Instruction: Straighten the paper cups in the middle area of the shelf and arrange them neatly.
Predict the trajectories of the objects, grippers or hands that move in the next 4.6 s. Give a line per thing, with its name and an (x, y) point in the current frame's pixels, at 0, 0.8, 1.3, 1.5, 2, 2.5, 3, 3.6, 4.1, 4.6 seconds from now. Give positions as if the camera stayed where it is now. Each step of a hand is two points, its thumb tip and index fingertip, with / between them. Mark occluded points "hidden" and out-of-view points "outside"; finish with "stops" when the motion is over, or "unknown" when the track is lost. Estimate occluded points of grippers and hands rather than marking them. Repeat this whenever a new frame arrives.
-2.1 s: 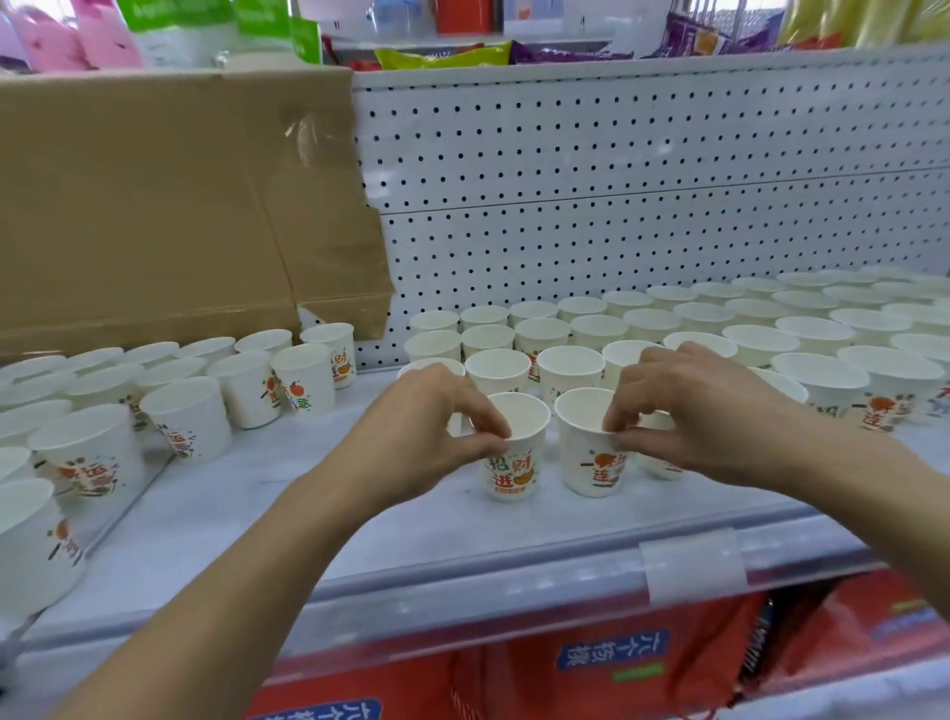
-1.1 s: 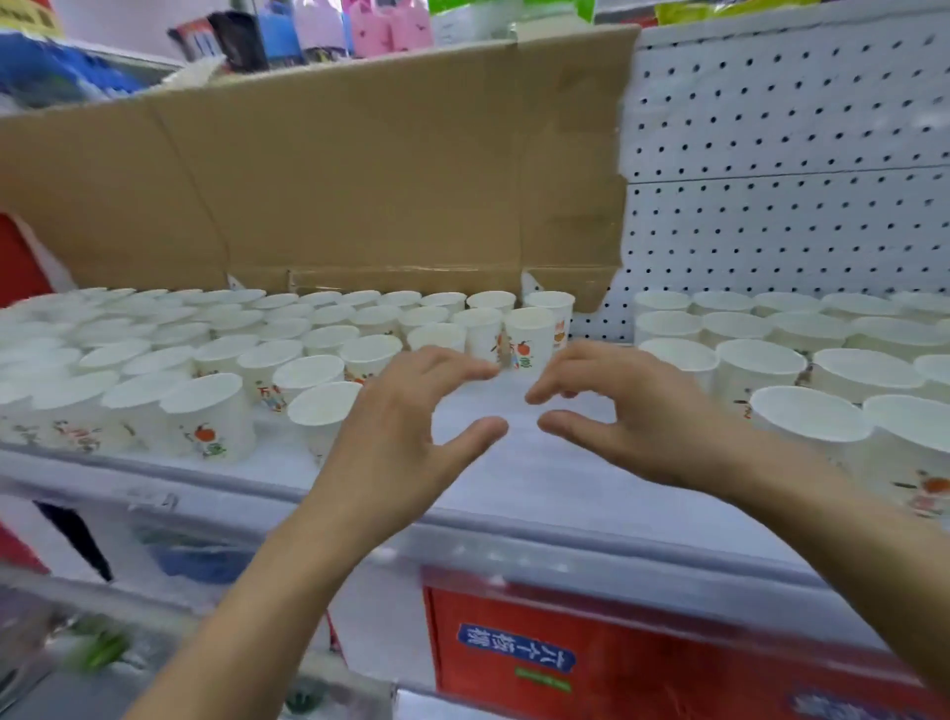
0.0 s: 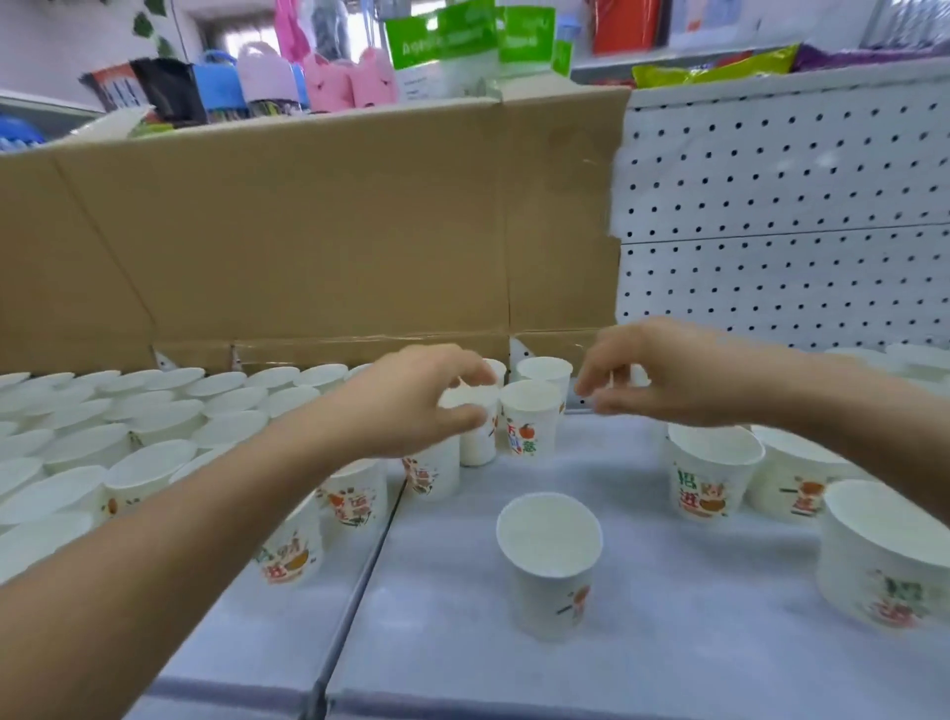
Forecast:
white printed paper cup: (545, 380) (541, 387) (579, 391) (588, 390) (595, 387) (589, 392) (583, 398) (583, 398) (583, 398) hidden
white printed paper cup: (487, 374) (479, 382) (510, 389) (530, 387) stops
white printed paper cup: hidden hidden hidden hidden (425, 384) (425, 384) (448, 385) (479, 390) (481, 388) (539, 375)
white printed paper cup: hidden hidden hidden hidden hidden hidden (392, 373) (402, 382) (424, 375) (414, 371)
left hand: (488, 407)/(498, 376) (477, 372)/(482, 353) (508, 387)/(512, 379) (530, 385)/(533, 377) (514, 344)/(512, 337) (396, 396)/(395, 393) (385, 380)/(382, 390) (405, 377)/(406, 384) (433, 369)/(439, 371) (463, 402)/(473, 371)
right hand: (584, 407)/(576, 402) (555, 361)/(546, 352) (577, 381)/(587, 375) (588, 384)/(594, 378) (569, 367)/(577, 362) (426, 381)/(419, 371) (462, 367)/(464, 376) (490, 373)/(492, 375) (490, 373)/(477, 359) (538, 475)/(500, 414)

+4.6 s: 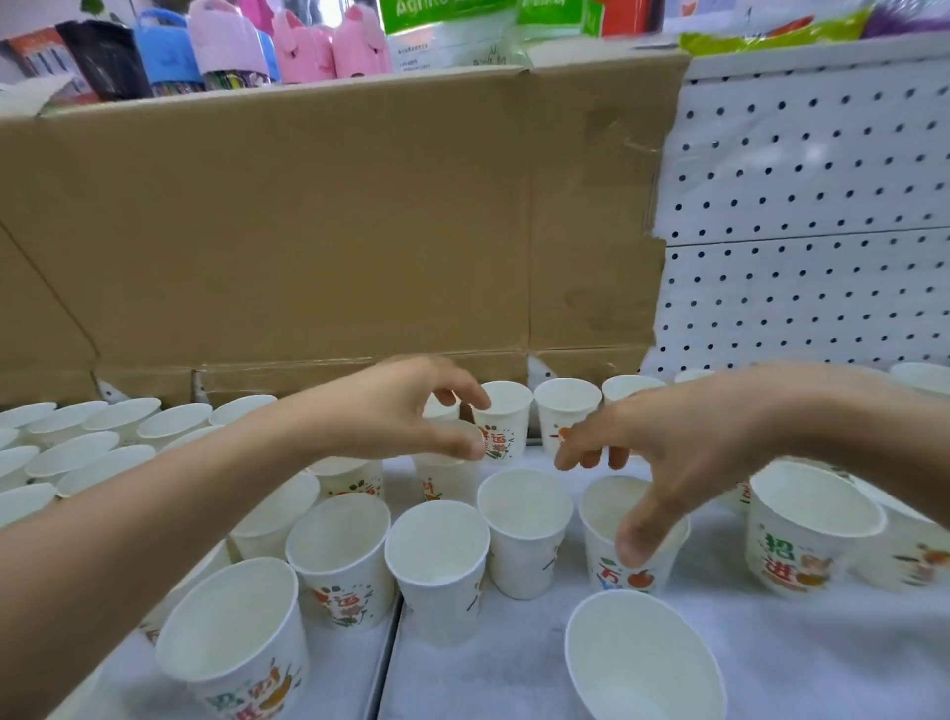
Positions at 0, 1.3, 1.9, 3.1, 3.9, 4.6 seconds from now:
white printed paper cup: (631, 534) (675, 471) (658, 491) stops
white printed paper cup: (524, 530) (589, 473) stops
white printed paper cup: (447, 471) (447, 471) (442, 464) (501, 476) (496, 472) (497, 463)
white printed paper cup: (349, 475) hidden (343, 463) (419, 467) (430, 463) (425, 460)
white printed paper cup: (644, 661) (644, 661) (644, 661) (644, 661) (644, 661) (638, 706)
left hand: (491, 452)/(498, 407) (604, 477)/(590, 397) (381, 459)/(365, 413) (437, 479)/(445, 408) (424, 473)/(435, 424) (483, 617)/(478, 508)
right hand: (610, 565)/(540, 467) (643, 464)/(622, 384) (437, 444)/(451, 395) (484, 467)/(478, 408) (481, 464)/(476, 407) outside/(520, 663)

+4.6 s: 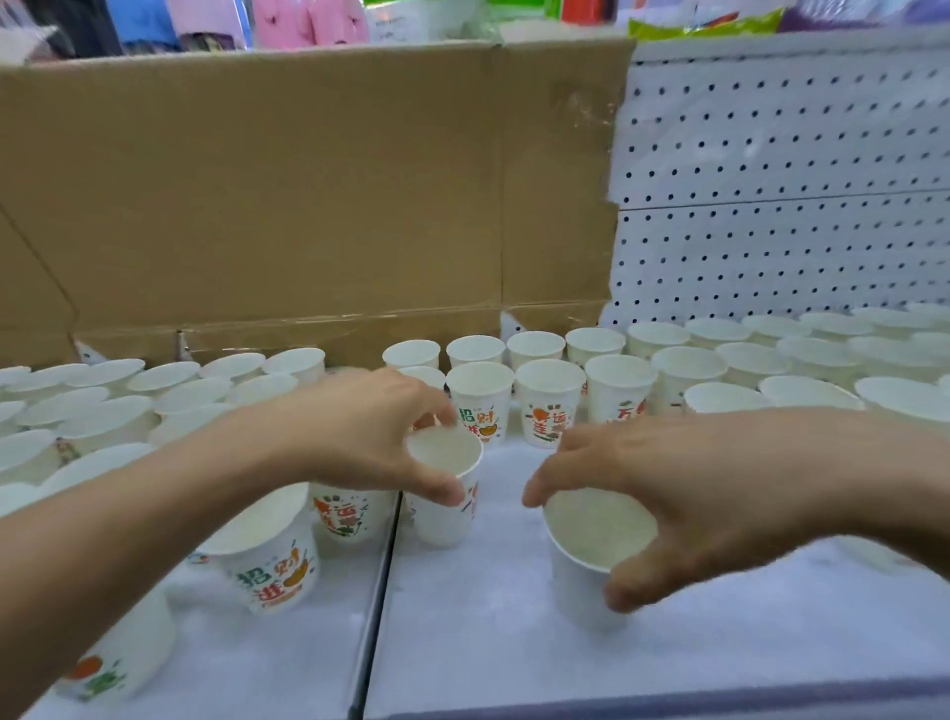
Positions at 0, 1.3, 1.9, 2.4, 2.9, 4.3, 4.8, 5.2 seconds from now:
white printed paper cup: (442, 482) (565, 452) (553, 449) (553, 449) (553, 449) (553, 449) (553, 449) hidden
white printed paper cup: (597, 552) (645, 444) (638, 449) (638, 449) (638, 449) (638, 449) (638, 449) hidden
white printed paper cup: (349, 508) (349, 508) (349, 508) (349, 484) (442, 473) (458, 450) stops
white printed paper cup: (278, 438) (278, 438) (278, 438) (275, 439) (336, 459) (371, 444) stops
white printed paper cup: (263, 545) (263, 545) (263, 545) (263, 545) (263, 545) (263, 545) (258, 558) (265, 524)
white printed paper cup: (183, 498) (183, 498) (183, 498) (183, 498) (183, 498) (183, 498) (206, 501) (212, 489)
left hand: (474, 496)/(464, 424) (588, 458)/(571, 387) (454, 348)/(431, 317) (270, 466)/(302, 399) (332, 469)/(374, 397) (196, 482)/(220, 418) (196, 518)/(243, 437) (189, 395)/(227, 389)
right hand: (598, 623)/(508, 509) (617, 444)/(609, 369) (542, 403)/(528, 366) (279, 466)/(291, 411) (388, 456)/(389, 412) (182, 598)/(200, 460) (172, 616)/(181, 474) (291, 394)/(264, 389)

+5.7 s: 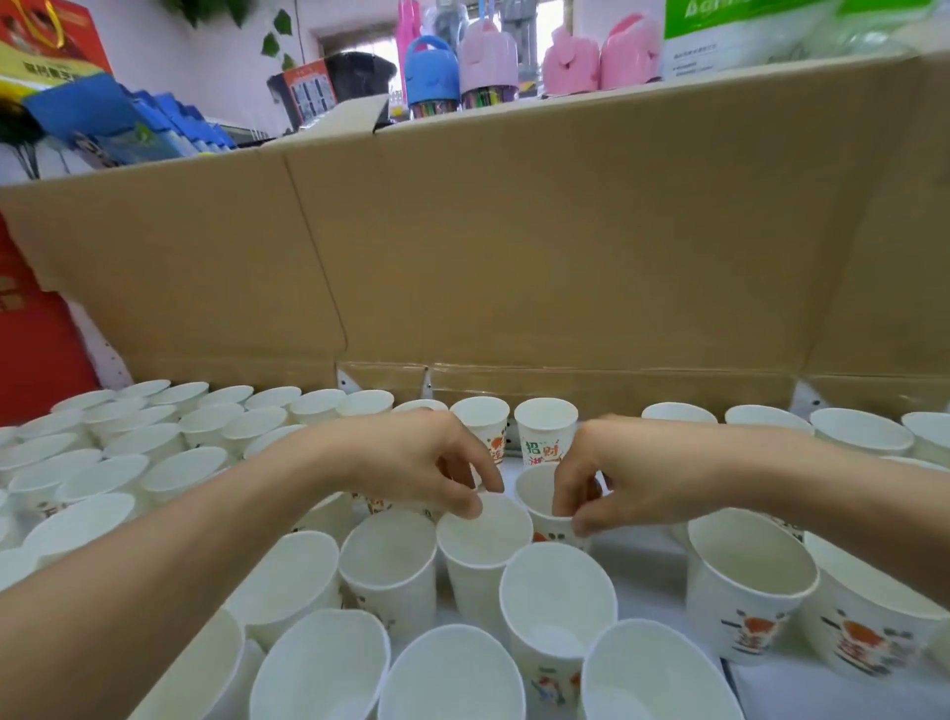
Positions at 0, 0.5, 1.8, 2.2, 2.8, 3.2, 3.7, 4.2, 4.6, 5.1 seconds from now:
white printed paper cup: (555, 505) (559, 505) (559, 505) (559, 505) (559, 505) (559, 505) (559, 505) (600, 494) (614, 495) (615, 506)
white printed paper cup: (545, 430) (542, 430) (596, 437) (590, 452) (590, 452) (590, 452) hidden hidden hidden hidden
white printed paper cup: (481, 426) (482, 427) (527, 441) (527, 441) (527, 441) (527, 441) (527, 441) hidden hidden hidden
white printed paper cup: (420, 410) (420, 410) (420, 410) (420, 410) (460, 426) (479, 427) (586, 421) stops
white printed paper cup: hidden hidden hidden (364, 406) (396, 415) (420, 420) stops
white printed paper cup: hidden (445, 479) (445, 479) (445, 479) (445, 479) (445, 479) (445, 479) (508, 465) (537, 470) (534, 477)
left hand: (483, 501)/(504, 493) (476, 429)/(483, 423) (501, 373)/(497, 358) (362, 401)/(371, 390) (399, 422)/(405, 421) (425, 424)/(432, 423) (429, 496)/(474, 441) (509, 490)/(530, 439) (539, 486)/(546, 437) (396, 425)/(411, 397)
right hand: (572, 527)/(565, 534) (563, 429)/(559, 430) (576, 417)/(581, 416) (449, 412)/(440, 409) (473, 424)/(471, 423) (488, 422)/(489, 422) (558, 495)/(499, 447) (604, 508)/(565, 446) (610, 504)/(578, 445) (483, 448)/(481, 414)

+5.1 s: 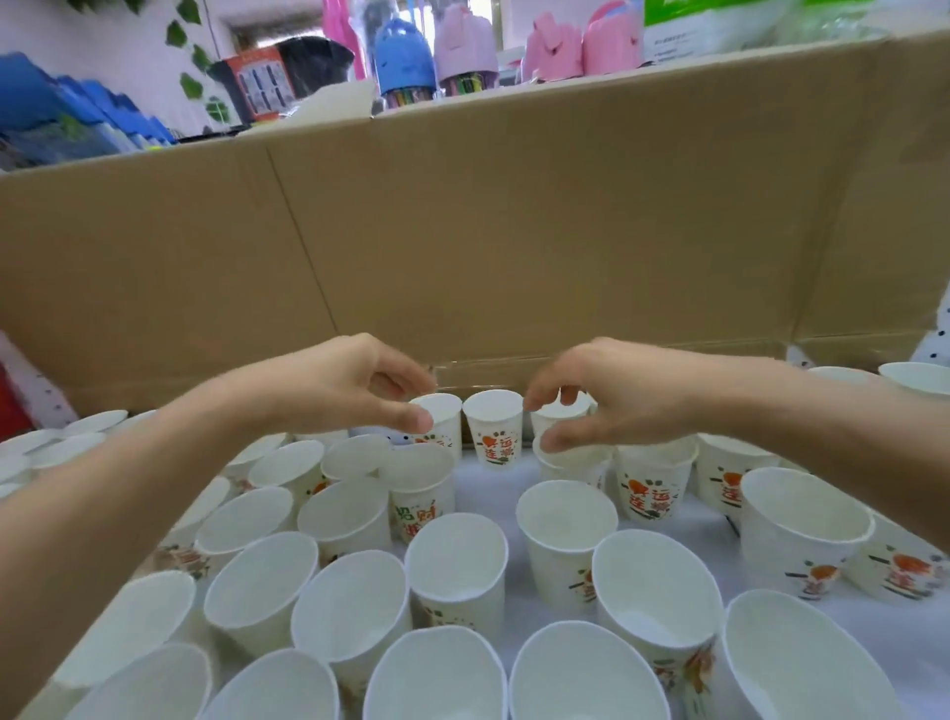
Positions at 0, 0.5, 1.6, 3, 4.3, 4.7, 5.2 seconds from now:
white printed paper cup: (809, 661) (809, 661) (809, 661) (809, 661) (885, 682) (904, 686) (904, 686)
white printed paper cup: (656, 604) (656, 604) (656, 604) (656, 604) (689, 596) (667, 567) (698, 580)
white printed paper cup: (417, 487) (417, 492) (492, 470) (490, 457) stops
white printed paper cup: (356, 457) (356, 455) (404, 485) (418, 471) stops
white printed paper cup: (457, 572) (457, 572) (457, 572) (457, 572) hidden (566, 540) (586, 547)
left hand: (436, 426)/(441, 396) (375, 469)/(385, 426) (437, 472)/(413, 431) (390, 458)/(396, 429) (717, 650)/(725, 650) (591, 560)/(582, 542) (611, 589)/(600, 553)
right hand: (534, 439)/(518, 406) (393, 498)/(371, 428) (463, 478)/(452, 418) (473, 457)/(458, 428) outside (725, 578)/(674, 543) (737, 616)/(715, 576)

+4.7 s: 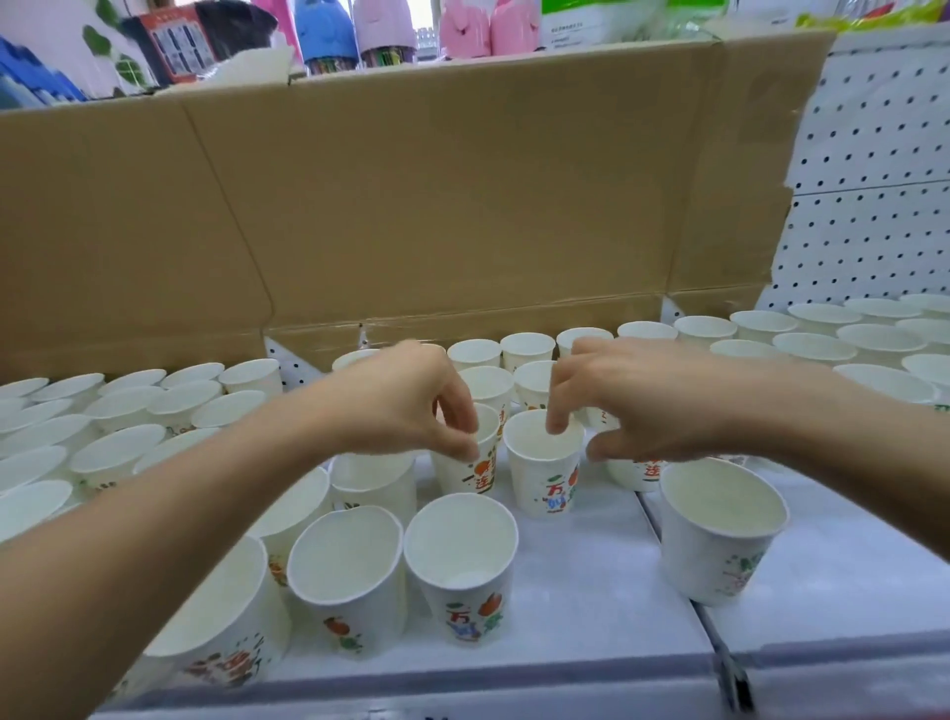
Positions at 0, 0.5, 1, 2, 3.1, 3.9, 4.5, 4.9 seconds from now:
white printed paper cup: (543, 460) (561, 461) (569, 454) (553, 468) stops
white printed paper cup: (468, 448) (483, 451) (490, 452) (476, 472) stops
white printed paper cup: hidden hidden hidden (364, 471) (395, 459) (396, 456) (394, 457) (395, 501)
white printed paper cup: hidden hidden hidden hidden (292, 450) (323, 465) (331, 465) hidden
left hand: (480, 452)/(475, 442) (494, 471)/(489, 449) (491, 457)/(488, 452) (311, 478)/(322, 471) (342, 420)/(321, 453) (313, 467)/(316, 463) (337, 457)/(337, 456) (476, 441)/(481, 371)
right hand: (577, 455)/(544, 436) (578, 475)/(568, 453) (580, 460)/(560, 450) (361, 473)/(365, 476) (377, 472)/(401, 461) (401, 460)/(410, 456) (403, 463)/(405, 453) (526, 403)/(496, 368)

